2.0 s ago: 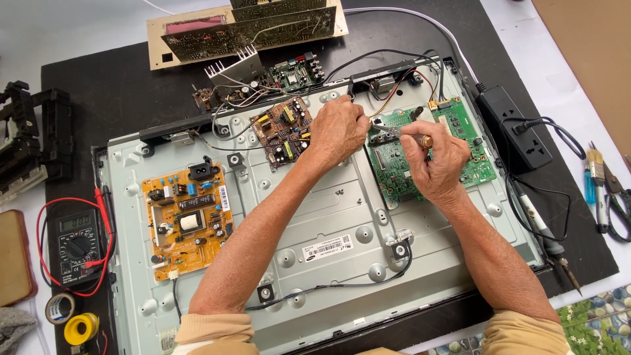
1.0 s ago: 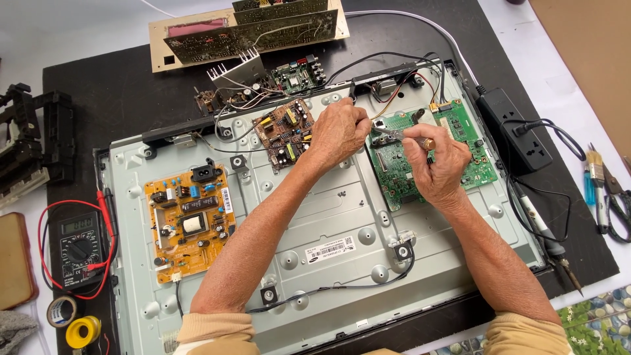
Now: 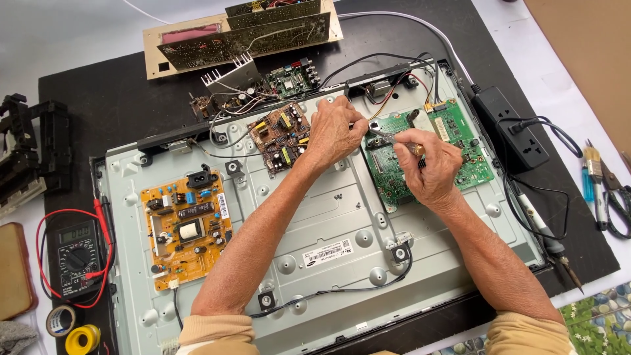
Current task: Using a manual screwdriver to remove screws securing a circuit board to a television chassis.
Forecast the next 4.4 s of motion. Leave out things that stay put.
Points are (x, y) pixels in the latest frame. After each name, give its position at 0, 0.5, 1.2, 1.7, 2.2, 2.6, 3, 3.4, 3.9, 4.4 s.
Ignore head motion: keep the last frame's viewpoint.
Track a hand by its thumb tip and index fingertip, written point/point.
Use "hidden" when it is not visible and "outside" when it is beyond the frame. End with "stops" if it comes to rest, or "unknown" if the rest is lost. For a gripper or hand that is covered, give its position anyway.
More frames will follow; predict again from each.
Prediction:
left hand: (361, 125)/(363, 132) (359, 125)/(364, 126) (364, 124)/(370, 124) stops

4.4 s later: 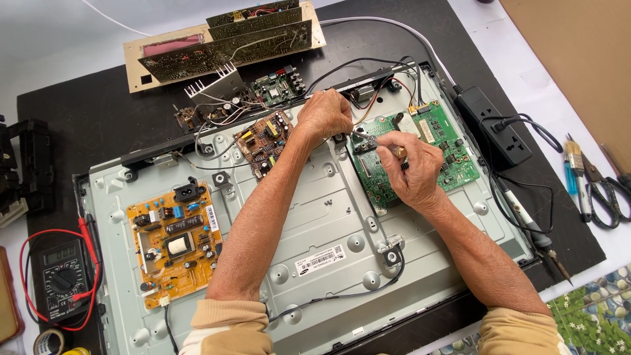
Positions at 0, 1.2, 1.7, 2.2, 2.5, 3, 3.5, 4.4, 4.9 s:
clear-handled screwdriver with brass cap: (382, 144) (387, 137) (387, 138) (386, 135) (381, 117) (365, 113) (365, 111) (368, 102) (370, 102)
right hand: (380, 144)/(379, 137) (389, 136)/(387, 133) (388, 136)/(387, 133) (388, 131)/(386, 130) (383, 107)/(383, 112) (353, 106)/(359, 92) (358, 109)/(361, 100) (355, 97)/(367, 88) (355, 98)/(365, 92)

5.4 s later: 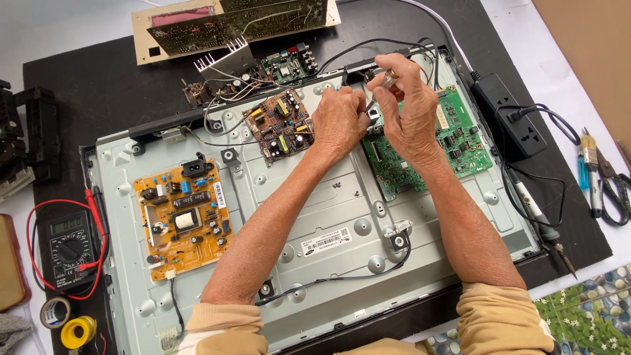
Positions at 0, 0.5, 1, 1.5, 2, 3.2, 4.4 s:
clear-handled screwdriver with brass cap: (383, 86) (385, 88) (390, 88) (386, 88) (382, 88) (374, 100) (372, 101)
right hand: (376, 84)/(380, 62) (379, 85)/(384, 62) (383, 85)/(394, 61) (375, 85)/(392, 62) (373, 85)/(381, 68) (372, 98)/(357, 79) (352, 102)/(358, 75)

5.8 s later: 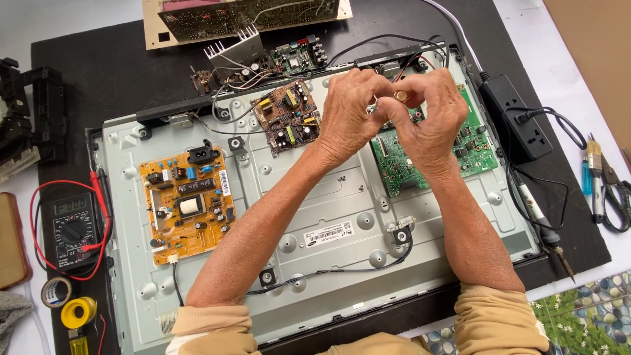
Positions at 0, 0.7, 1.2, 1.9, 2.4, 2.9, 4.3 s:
left hand: (398, 106)/(397, 97) (401, 108)/(401, 100) (397, 106)/(390, 104) (395, 112)/(398, 105) (392, 111)/(394, 107) (389, 109)/(389, 104) (384, 102)/(384, 99)
right hand: (377, 95)/(394, 84) (389, 94)/(386, 82) (385, 93)/(384, 83) (373, 107)/(390, 91) (368, 107)/(375, 89) (380, 98)/(374, 85) (378, 103)/(374, 95)

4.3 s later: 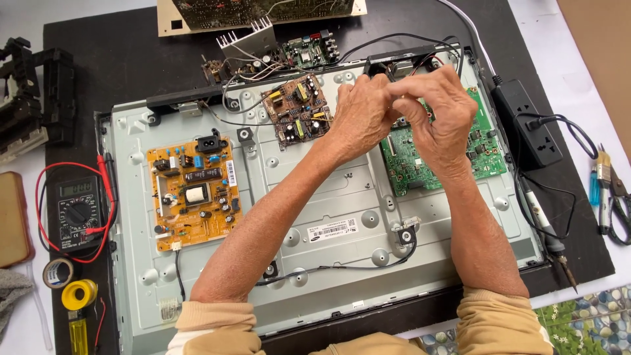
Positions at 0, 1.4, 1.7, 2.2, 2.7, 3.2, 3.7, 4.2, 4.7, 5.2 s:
clear-handled screwdriver with brass cap: hidden (405, 92) (399, 97) (404, 91) (357, 268) (349, 274) (356, 281) (359, 287) stops
left hand: (398, 101)/(398, 98) (372, 170)/(370, 154) (349, 292)/(344, 267) (390, 310)/(386, 288) (319, 292)/(373, 260) (336, 268)/(356, 269) (348, 273)/(365, 279) (351, 279)/(369, 285) stops
right hand: (396, 100)/(391, 92) (406, 78)/(416, 77) (403, 88)/(402, 84) (401, 77)/(410, 69) (364, 315)/(379, 325) (400, 224)/(390, 218) (373, 179)/(370, 187) (398, 164)/(398, 167) (408, 190)/(410, 192) (401, 177)/(401, 174)

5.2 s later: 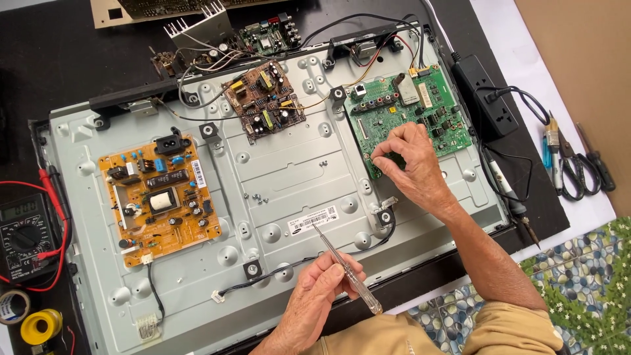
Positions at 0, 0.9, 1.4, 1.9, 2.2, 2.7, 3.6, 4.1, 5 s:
clear-handled screwdriver with brass cap: (348, 271) (349, 272) (350, 272) (350, 271) (350, 271) (350, 272) (440, 213) (427, 161) (423, 156)
left hand: (341, 266)/(359, 269) (340, 268)/(360, 271) (342, 267)/(360, 270) (342, 266)/(361, 269) (342, 267)/(361, 270) (342, 265)/(361, 270) (391, 256)/(397, 236) (399, 210)/(371, 170) (399, 206)/(371, 168)
right hand: (376, 158)/(376, 155) (376, 157)/(380, 158) (378, 155)/(380, 157) (377, 154)/(380, 157) (376, 154)/(380, 156) (380, 149)/(384, 153) (446, 223)/(444, 212) (428, 161)/(428, 156) (423, 153)/(424, 149)

